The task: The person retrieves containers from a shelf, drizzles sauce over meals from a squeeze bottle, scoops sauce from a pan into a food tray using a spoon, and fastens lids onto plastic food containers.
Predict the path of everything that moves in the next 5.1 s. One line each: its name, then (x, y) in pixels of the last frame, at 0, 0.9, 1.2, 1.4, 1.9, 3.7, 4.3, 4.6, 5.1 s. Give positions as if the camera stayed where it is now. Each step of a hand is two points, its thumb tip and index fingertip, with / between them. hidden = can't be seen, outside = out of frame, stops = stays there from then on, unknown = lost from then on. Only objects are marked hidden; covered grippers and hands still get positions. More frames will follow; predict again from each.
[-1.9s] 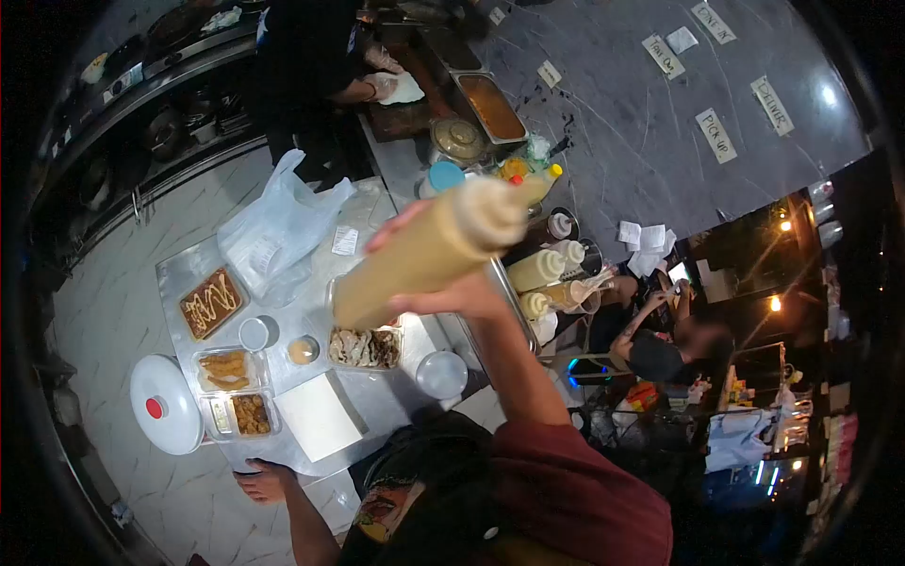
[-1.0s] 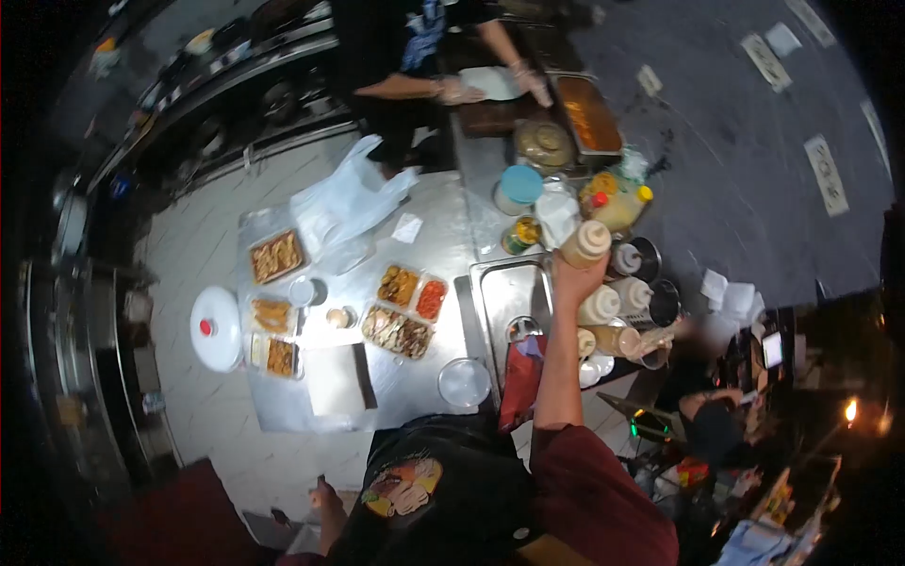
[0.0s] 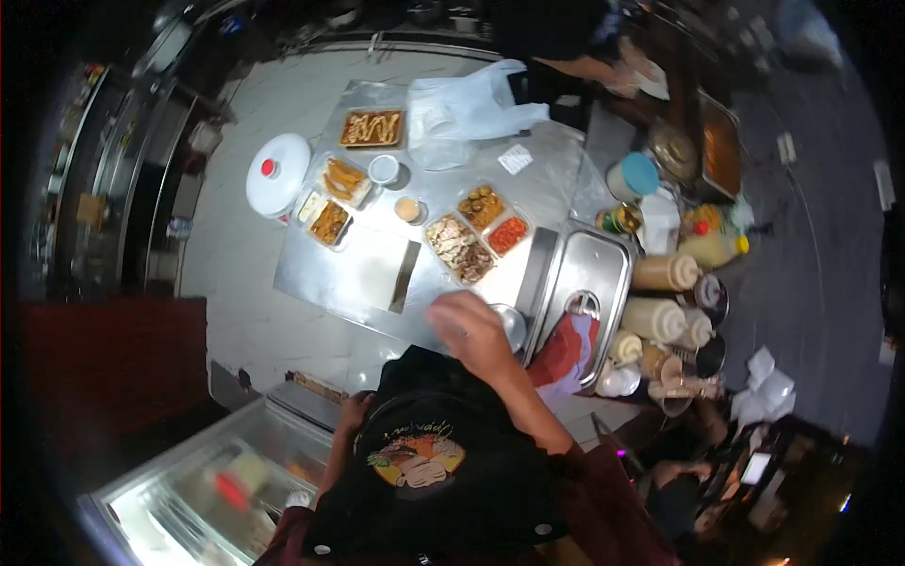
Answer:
left hand: (374, 396)/(370, 388) (455, 427)/(451, 426) (515, 455)/(509, 448) (550, 469)/(544, 464) (599, 497)/(595, 488) unknown
right hand: (438, 320)/(439, 312) outside outside outside outside unknown

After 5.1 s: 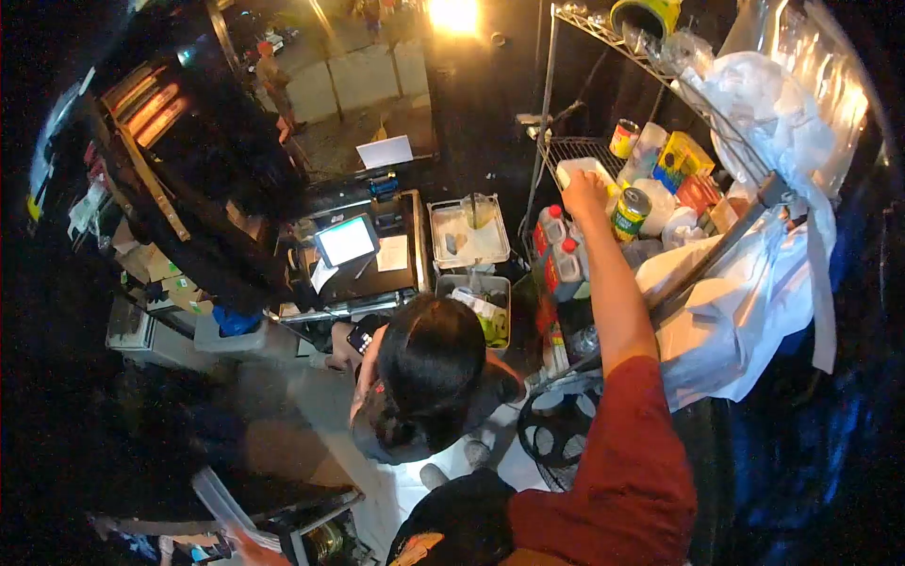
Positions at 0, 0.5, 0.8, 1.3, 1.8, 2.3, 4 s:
small clear rectangular lid: (584, 175) (584, 175) (584, 175) (584, 175) (584, 169) (586, 174) outside
left hand: (247, 536)/(235, 535) (362, 530)/(361, 532) (364, 529)/(363, 531) (361, 535)/(359, 537) (365, 543)/(363, 545) (367, 549)/(366, 551) outside
right hand: (574, 182)/(579, 177) (582, 171)/(600, 165) (579, 177)/(601, 163) (588, 178)/(588, 175) (591, 180)/(593, 173) (594, 179)/(596, 168) outside

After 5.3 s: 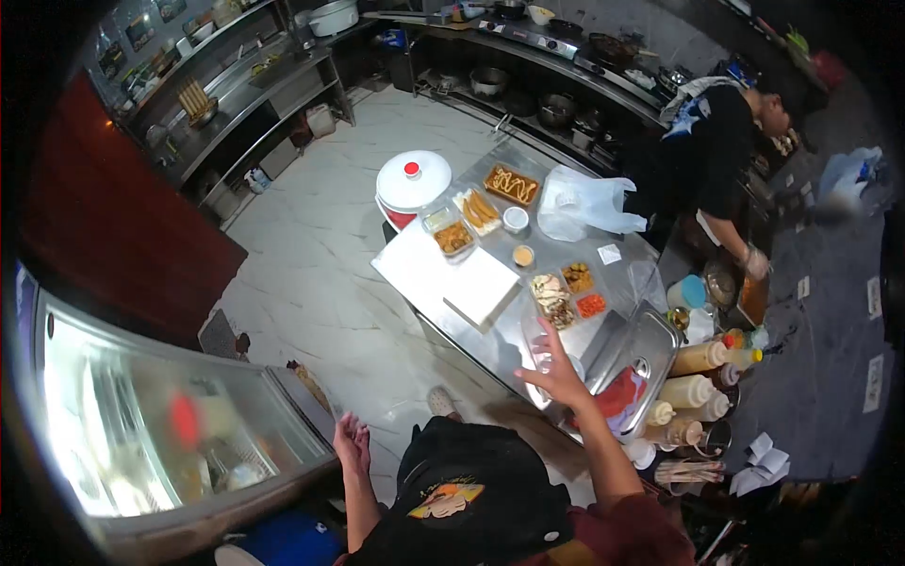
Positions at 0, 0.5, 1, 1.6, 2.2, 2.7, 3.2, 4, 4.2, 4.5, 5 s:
large clear compartment lid: (344, 432) (372, 270) (380, 252) (370, 259) (355, 261) (361, 279) (365, 250) (471, 285) (483, 320) (542, 415) (607, 529)
small clear rectangular lid: (537, 347) (534, 231) (505, 174) (505, 179) (503, 173) (502, 175) stops
left hand: (337, 420)/(345, 414) (368, 282)/(367, 282) (377, 276)/(373, 275) (365, 273)/(364, 274) (350, 273)/(347, 282) (354, 291)/(352, 294) (360, 261)/(355, 269) (428, 273)/(428, 273) (451, 294)/(455, 291) (507, 390)/(508, 388) (595, 522)/(591, 512)
right hand: (517, 376)/(542, 321) (523, 253)/(555, 207) (505, 185)/(513, 149) (502, 188)/(515, 155) (490, 171)/(487, 155) (489, 172)/(481, 160) (492, 169)/(500, 142) (482, 317)/(484, 320) (481, 357)/(482, 358) (520, 452)/(540, 453) outside

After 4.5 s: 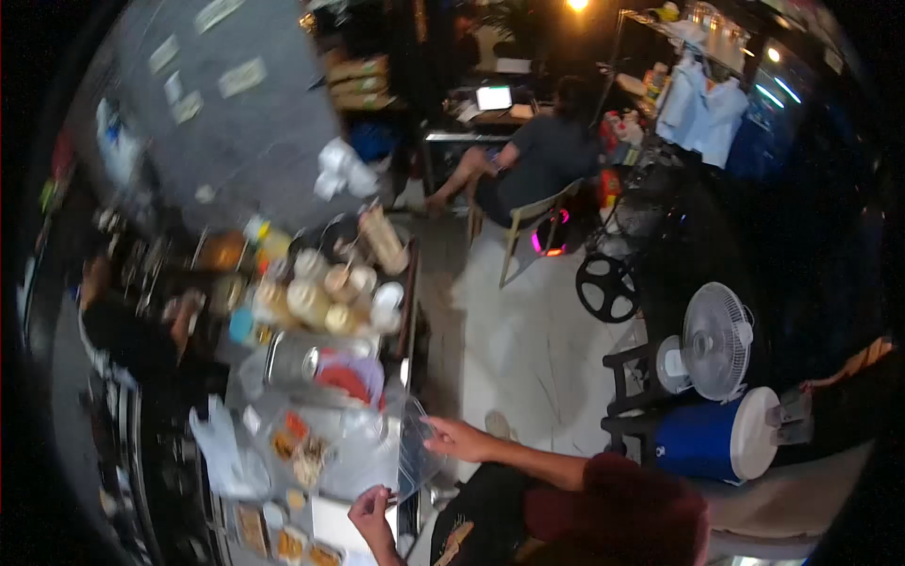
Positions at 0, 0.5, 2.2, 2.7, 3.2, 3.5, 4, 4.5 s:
large clear compartment lid: (385, 450) (449, 311) hidden hidden (497, 457) (425, 481) (384, 495) (357, 541)
large clear compartment lid: hidden hidden hidden hidden hidden (425, 206) (284, 437) (306, 525)
left hand: (382, 492)/(382, 490) (444, 338)/(439, 345) unknown
right hand: (427, 446)/(421, 422) (553, 214)/(547, 210) unknown

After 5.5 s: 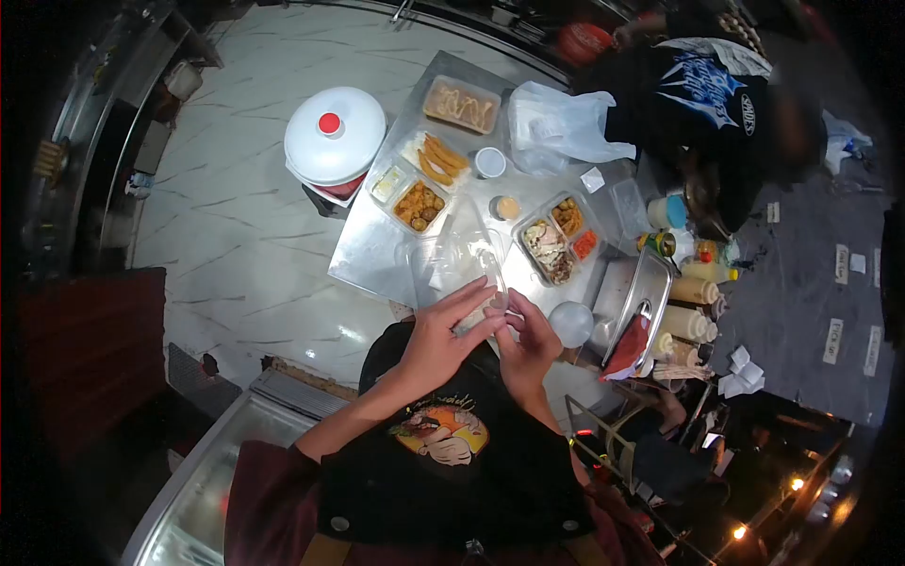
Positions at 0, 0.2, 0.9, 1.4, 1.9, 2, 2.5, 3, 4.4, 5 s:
large clear compartment lid: (452, 266) (474, 259) (493, 252) (509, 255) (414, 222) (405, 222) (423, 187) (344, 190) (350, 328) (337, 369)
large clear compartment lid: (470, 255) (518, 255) (552, 254) (559, 249) (666, 273) (631, 286) (650, 273) hidden (562, 282) (763, 407)
compartment tray with fried sticks and rice: (419, 183) (419, 183) (419, 183) (419, 183) (419, 183) (419, 183) (419, 183) (419, 183) (407, 201) (404, 207)
left hand: (487, 316)/(485, 286) (489, 303)/(493, 284) (490, 269)/(500, 272) (481, 246)/(488, 253) (331, 227)/(343, 229) (324, 230)/(335, 230) (356, 206)/(362, 204) (309, 193)/(314, 192) (367, 237)/(365, 239) (339, 315)/(348, 318)
right hand: (493, 317)/(512, 291) (488, 312)/(505, 282) (494, 293)/(517, 258) (518, 287)/(539, 265) (675, 306)/(685, 288) (654, 307)/(659, 286) (611, 264)/(622, 252) (467, 201)/(468, 196) (598, 309)/(605, 310) (747, 348)/(747, 340)

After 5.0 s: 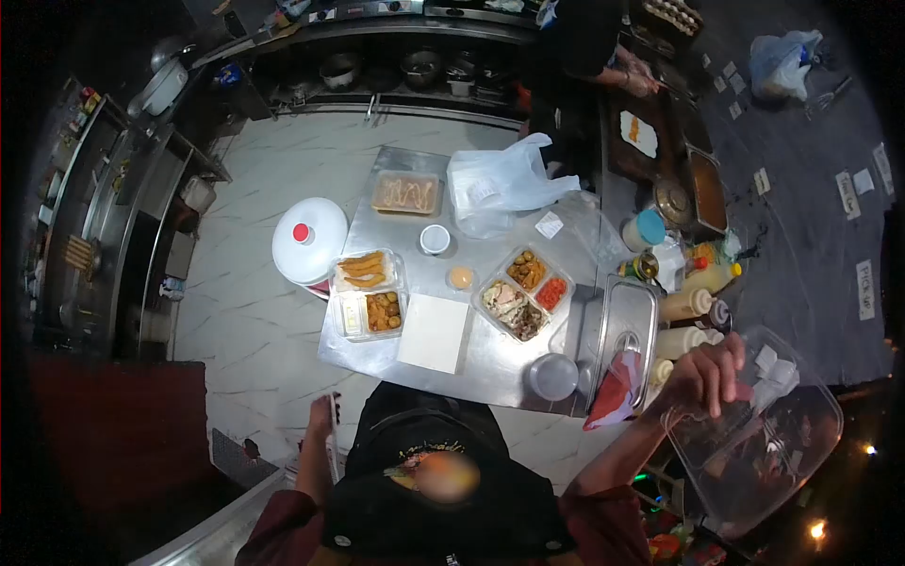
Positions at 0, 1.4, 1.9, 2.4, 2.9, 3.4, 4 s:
large clear compartment lid: (334, 439) hidden (328, 423) (334, 430) (325, 430) (321, 419) (321, 414)
large clear compartment lid: (749, 432) (616, 354) (492, 331) (343, 328) (341, 316) stops
left hand: (331, 392)/(341, 395) (326, 393)/(326, 396) (330, 395)/(334, 398) (333, 400)/(339, 404) (325, 408)/(332, 409) (320, 397)/(327, 401) (312, 386)/(326, 396)
right hand: (703, 362)/(709, 350) (637, 433)/(653, 449) (502, 379)/(502, 363) (366, 360)/(367, 349) (357, 359)/(359, 348) stops

